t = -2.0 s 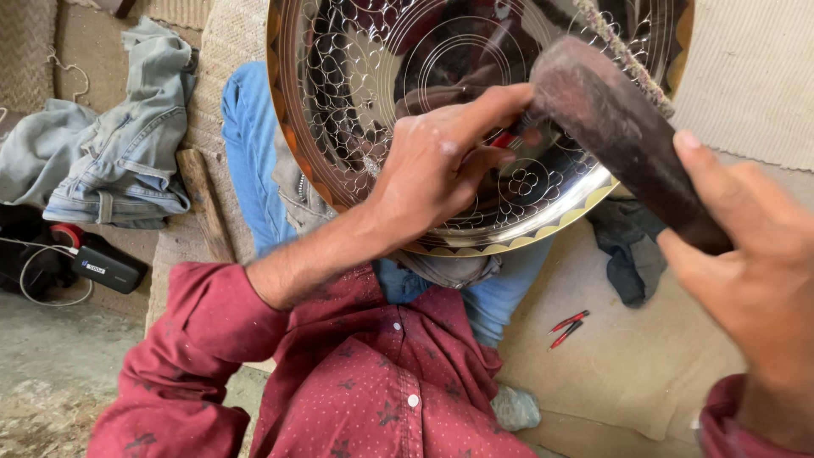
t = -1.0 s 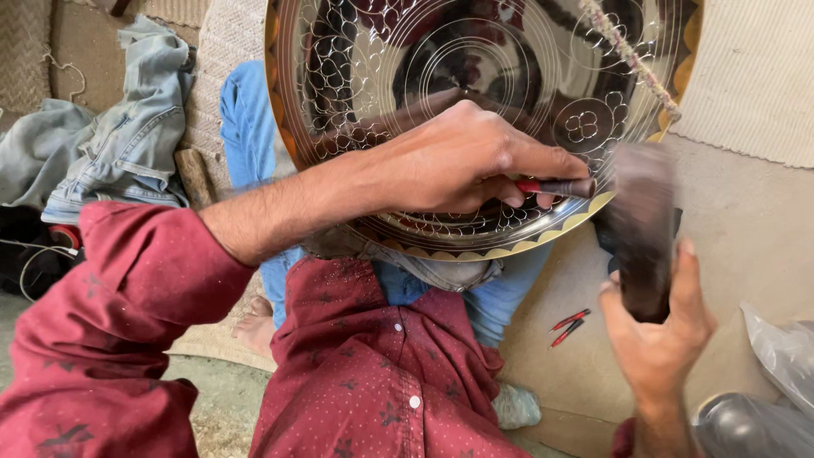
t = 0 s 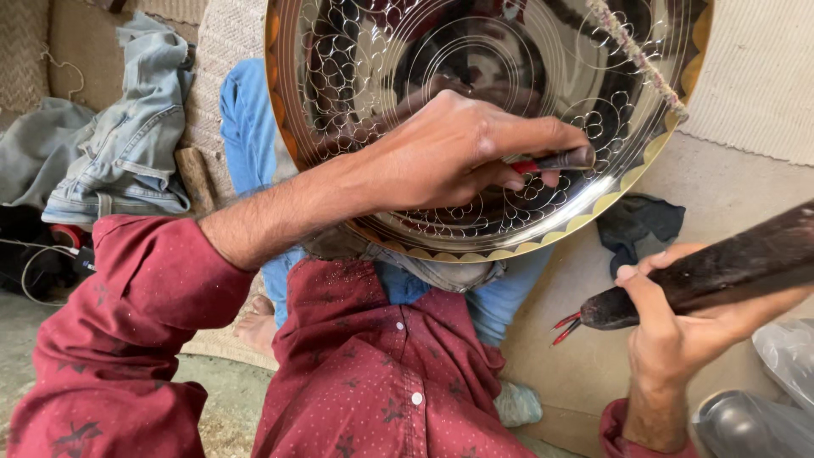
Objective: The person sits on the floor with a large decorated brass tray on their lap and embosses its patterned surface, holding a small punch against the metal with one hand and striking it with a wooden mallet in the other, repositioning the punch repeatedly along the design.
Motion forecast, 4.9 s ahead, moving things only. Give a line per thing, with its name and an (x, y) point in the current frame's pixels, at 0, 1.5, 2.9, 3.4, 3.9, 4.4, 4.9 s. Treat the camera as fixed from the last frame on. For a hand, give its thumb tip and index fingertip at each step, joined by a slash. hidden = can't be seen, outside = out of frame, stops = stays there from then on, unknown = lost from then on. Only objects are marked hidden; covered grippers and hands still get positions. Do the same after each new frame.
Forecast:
dark wooden mallet: (719, 271) (642, 175) (684, 239) (658, 163) (679, 103) (599, 130) (718, 151)
red and steel punch: (547, 163) (527, 157) (531, 173) (520, 156) (458, 144) (454, 149) (515, 171)
left hand: (522, 186)/(582, 135) (505, 177)/(549, 128) (515, 187)/(560, 144) (499, 173)/(545, 128) (457, 165)/(457, 117) (464, 166)/(446, 127) (492, 189)/(536, 145)
right hand: (637, 274)/(784, 259) (685, 250)/(727, 161) (609, 275)/(725, 257) (629, 248)/(719, 160) (670, 202)/(686, 78) (725, 198)/(659, 92) (652, 263)/(720, 165)

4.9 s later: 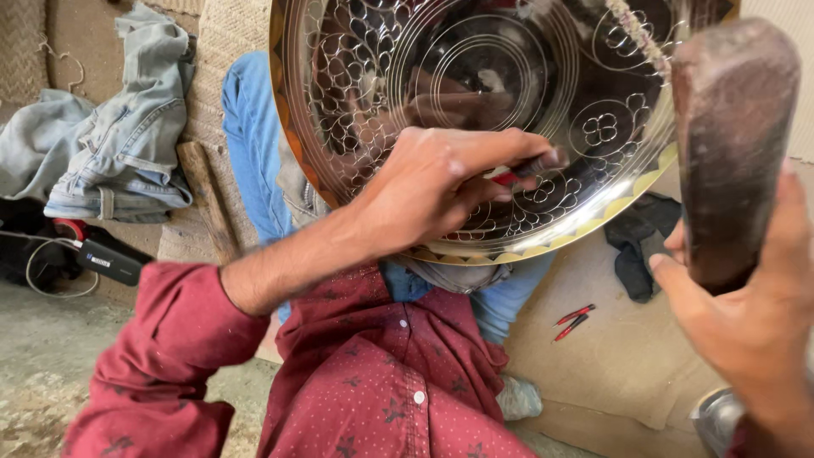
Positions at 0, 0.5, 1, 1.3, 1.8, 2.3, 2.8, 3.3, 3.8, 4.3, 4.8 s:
dark wooden mallet: (730, 153) (614, 275) (638, 271) (729, 218) (691, 115) (642, 100) (662, 298) (642, 361) (554, 296) (611, 220) (634, 159)
red and steel punch: (521, 170) (534, 227) (536, 183) (515, 163) (482, 150) (454, 153) (518, 167) (520, 249) (508, 261) (475, 153) (492, 167)
left hand: (497, 188)/(544, 145) (495, 237)/(570, 224) (496, 198)/(572, 176) (490, 179)/(544, 125) (467, 168)/(488, 115) (462, 176)/(449, 127) (505, 189)/(553, 140) (489, 255)/(568, 262) (488, 258)/(555, 276) (475, 178)/(485, 117) (482, 188)/(508, 131)
right hand: (658, 265)/(732, 168) (569, 301)/(653, 287) (559, 285)/(655, 276) (621, 261)/(754, 237) (655, 224)/(714, 146) (662, 205)/(664, 100) (555, 273)/(645, 260) (546, 332)/(610, 334) (533, 313)/(580, 322) (585, 269)/(662, 237) (654, 243)/(705, 158)

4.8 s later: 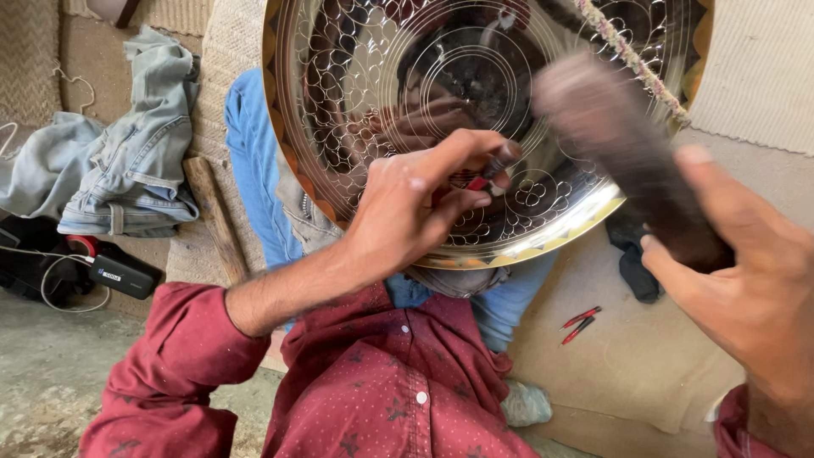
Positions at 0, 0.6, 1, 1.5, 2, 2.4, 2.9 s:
dark wooden mallet: (630, 159) (634, 292) (575, 303) (596, 311) (623, 270) (619, 176) (635, 108)
red and steel punch: (488, 172) (524, 240) (519, 259) (523, 261) (530, 202) (448, 168) (462, 170)
left hand: (480, 193)/(502, 137) (492, 246)/(566, 227) (487, 263)/(563, 274) (486, 264)/(563, 270) (502, 205)/(564, 176) (461, 194)/(442, 146) (469, 203)/(461, 143)
right hand: (654, 242)/(699, 156) (582, 310)/(622, 301) (545, 323)/(600, 316) (567, 329)/(615, 328) (567, 307)/(657, 270) (656, 241)/(691, 193) (685, 210)/(698, 90)

